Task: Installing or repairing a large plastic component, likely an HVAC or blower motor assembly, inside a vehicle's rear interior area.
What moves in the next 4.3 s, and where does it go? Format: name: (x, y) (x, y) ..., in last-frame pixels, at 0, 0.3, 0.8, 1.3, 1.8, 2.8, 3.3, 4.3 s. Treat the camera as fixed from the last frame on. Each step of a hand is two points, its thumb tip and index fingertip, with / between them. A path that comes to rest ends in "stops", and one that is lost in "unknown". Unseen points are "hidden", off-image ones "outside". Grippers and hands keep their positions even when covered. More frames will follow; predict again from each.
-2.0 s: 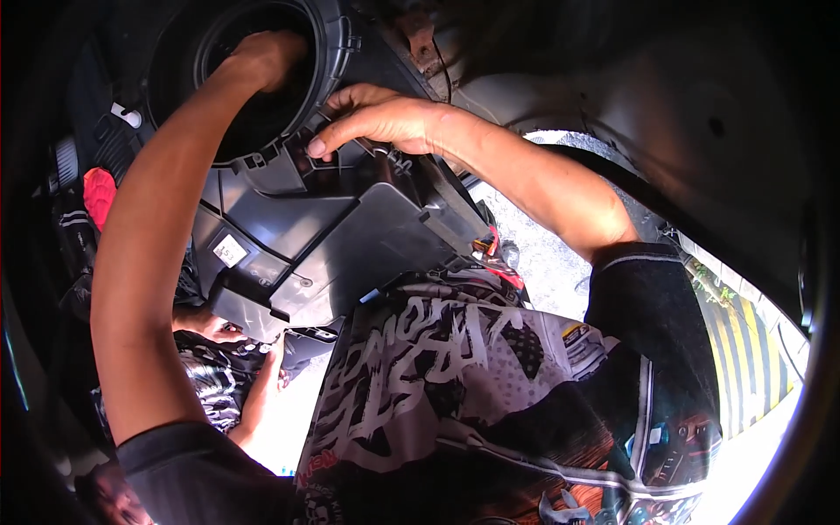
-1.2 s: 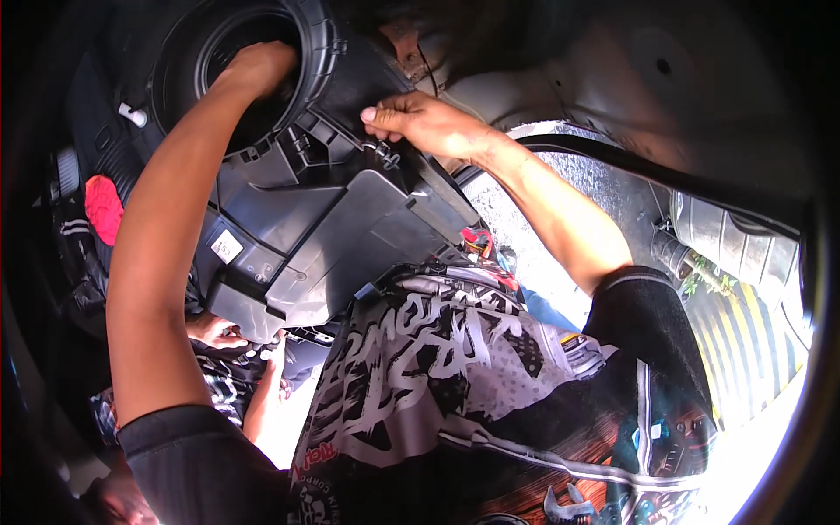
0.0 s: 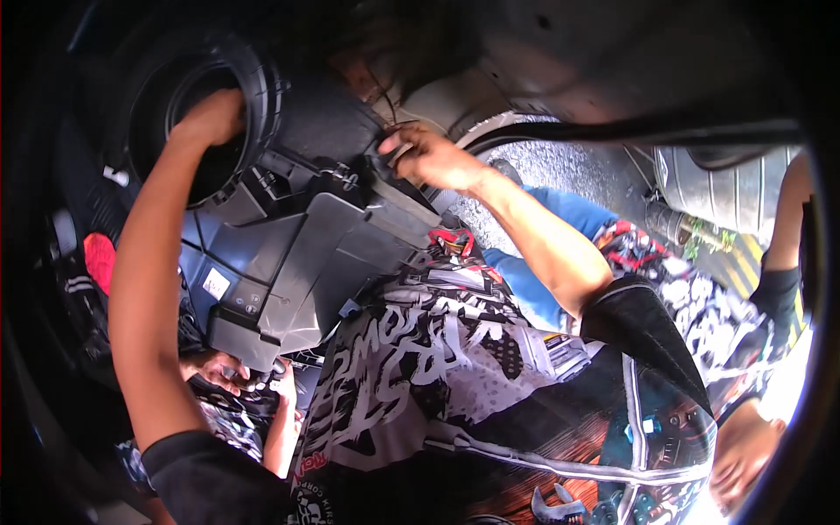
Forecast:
black plastic HVAC blower housing: (273, 213) (336, 237) (269, 226) (245, 182) (244, 181) (241, 183) (235, 175) (223, 203)
left hand: (243, 114)/(241, 104) (373, 183)/(365, 138) (357, 173)/(355, 152) (294, 74)/(292, 76) (309, 114)/(318, 115) (315, 103)/(312, 110) (309, 63)/(315, 54) (352, 274)/(349, 253)
right hand: (394, 164)/(383, 146) (379, 170)/(388, 148) (338, 143)/(348, 140) (337, 113)/(329, 124) (334, 116)/(324, 130) (343, 126)/(332, 129) (315, 200)/(313, 195) (319, 214)/(316, 206)

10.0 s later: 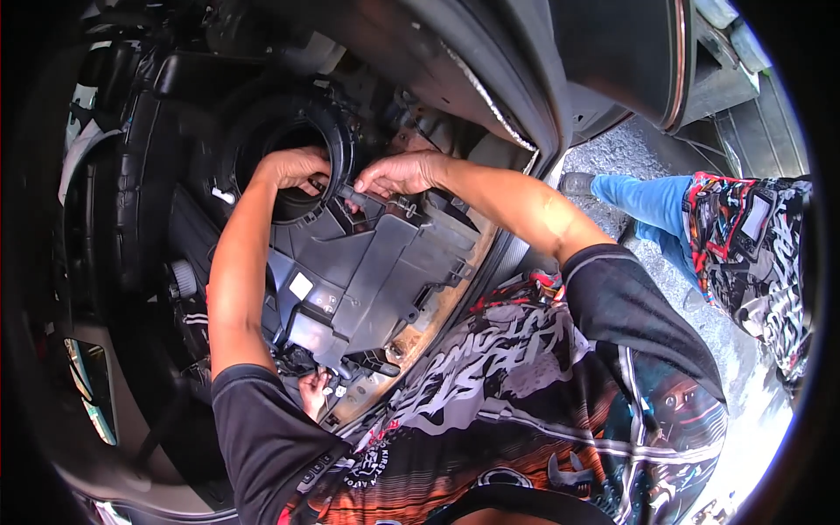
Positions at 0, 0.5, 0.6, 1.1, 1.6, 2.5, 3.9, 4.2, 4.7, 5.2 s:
black plastic HVAC blower housing: (335, 256) (335, 262) (341, 268) (337, 261) (335, 260) (337, 254) (330, 242) (297, 216) (301, 236) (306, 232)
left hand: (341, 173)/(345, 173) (344, 188)/(352, 176) (344, 191)/(352, 178) (343, 182)/(340, 164) (332, 180)/(332, 161) (291, 146)/(307, 142) (340, 179)/(316, 145) (348, 194)/(336, 178) (356, 198)/(347, 180) (363, 201)/(357, 171)
right hand: (352, 189)/(350, 199) (351, 201)/(349, 211) (352, 204)/(351, 213) (350, 209)/(353, 217) (341, 207)/(349, 217) (335, 129)/(330, 140) (327, 97)/(324, 105) (302, 97)/(305, 108) (293, 111)/(291, 114) (300, 93)/(296, 103)

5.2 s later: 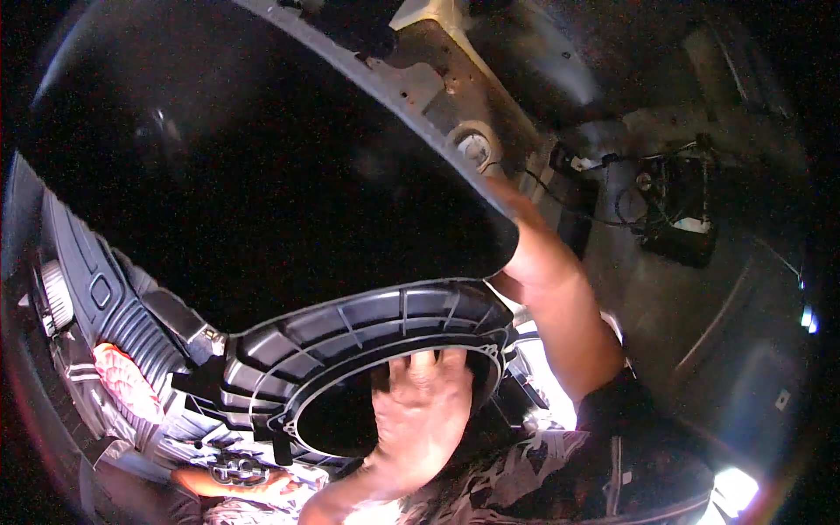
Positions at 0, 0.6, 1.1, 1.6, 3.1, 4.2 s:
black plastic HVAC blower housing: (357, 394) (379, 409) (393, 395) (384, 420) (373, 381) (329, 441)
left hand: (452, 374)/(450, 330) (455, 339)/(465, 284) (466, 329)/(464, 277) (439, 306)/(435, 246) (157, 376)/(144, 359) (308, 455)/(290, 423)
right hand: (450, 205)/(415, 201) (455, 178)/(429, 186) (461, 150)/(439, 168) (393, 231)/(379, 214) (391, 86)/(382, 136) (171, 403)/(214, 326)

